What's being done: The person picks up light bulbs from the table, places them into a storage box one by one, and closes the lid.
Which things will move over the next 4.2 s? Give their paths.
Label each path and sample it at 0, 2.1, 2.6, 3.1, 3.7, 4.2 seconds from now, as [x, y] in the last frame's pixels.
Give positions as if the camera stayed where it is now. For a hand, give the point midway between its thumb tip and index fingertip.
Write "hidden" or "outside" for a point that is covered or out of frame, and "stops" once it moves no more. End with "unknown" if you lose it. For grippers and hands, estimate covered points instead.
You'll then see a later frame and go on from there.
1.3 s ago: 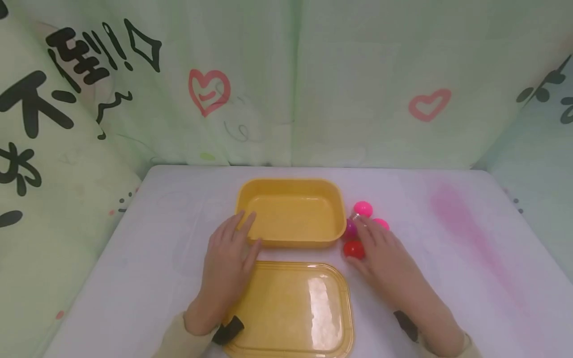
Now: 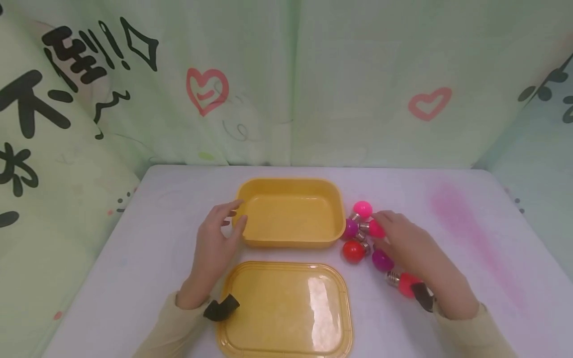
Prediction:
pink light bulb: [374, 229] hidden [374, 226] [377, 222] [375, 218] [365, 212]

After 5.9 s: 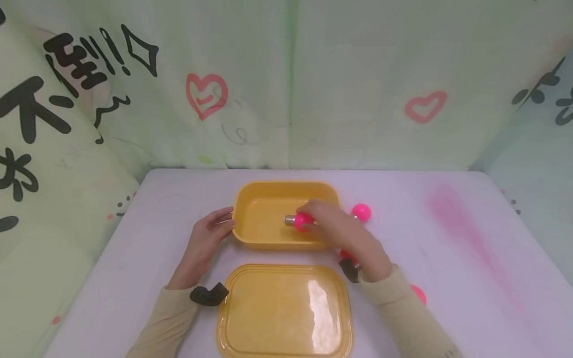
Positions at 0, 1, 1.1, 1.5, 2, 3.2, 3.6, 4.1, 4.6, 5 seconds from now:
pink light bulb: [301, 222] [287, 227] [287, 228] [288, 230] [289, 235] stops
right hand: [307, 222] [293, 227] [294, 227] [296, 226] [309, 222] [343, 223] [352, 226] [352, 233] stops

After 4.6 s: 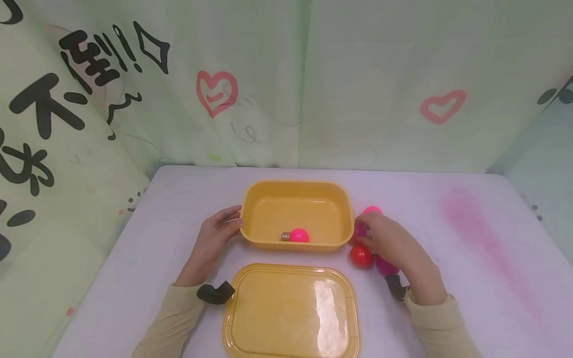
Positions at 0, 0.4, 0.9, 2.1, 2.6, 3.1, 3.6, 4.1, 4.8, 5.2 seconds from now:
purple light bulb: [361, 230] [361, 230] [362, 228] [358, 213] [344, 211] [330, 212] [320, 215] [313, 221] stops
right hand: [360, 237] [359, 235] [362, 232] [363, 217] [348, 216] [334, 216] [326, 218] [318, 223] stops

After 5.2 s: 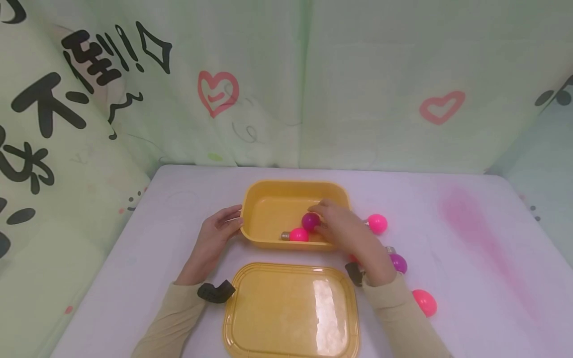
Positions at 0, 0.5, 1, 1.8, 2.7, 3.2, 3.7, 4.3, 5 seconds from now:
purple light bulb: [312, 222] [331, 205] stops
pink light bulb: [376, 224] [376, 224] [376, 224] [376, 224] [373, 224] [372, 224] [372, 220] [370, 211] [356, 210]
right hand: [318, 223] [327, 218] [339, 217] [358, 217] [368, 223] [368, 223] [372, 220] [370, 214] [357, 215]

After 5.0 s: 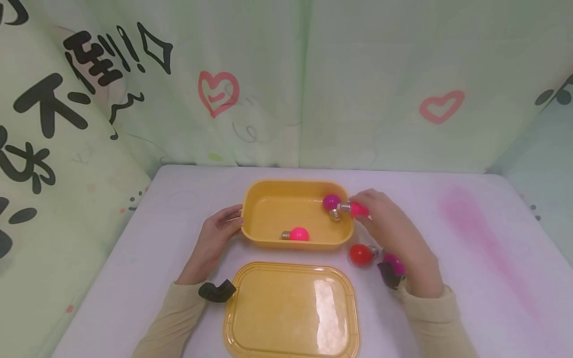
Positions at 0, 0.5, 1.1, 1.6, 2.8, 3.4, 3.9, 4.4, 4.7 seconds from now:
pink light bulb: [355, 209] [344, 211] [331, 214] [321, 218] [317, 223] [319, 227] stops
right hand: [357, 214] [347, 214] [333, 216] [325, 220] [322, 221] [329, 221] [335, 224] [345, 228] [357, 231]

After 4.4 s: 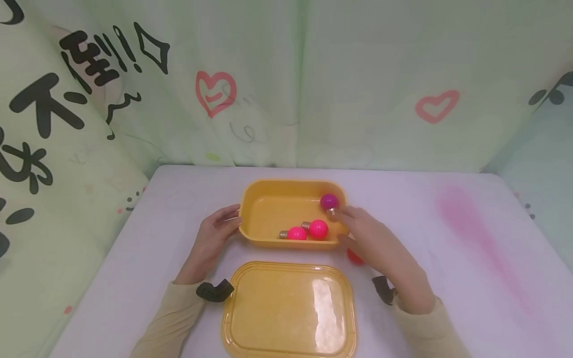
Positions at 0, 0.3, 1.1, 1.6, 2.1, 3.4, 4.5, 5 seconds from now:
red light bulb: [355, 257] [355, 257] [355, 257] [358, 254] [359, 249] [360, 225] [330, 224] [322, 226]
right hand: [342, 227] [354, 230] [359, 243] [360, 249] [360, 251] [361, 232] [335, 226] [327, 227]

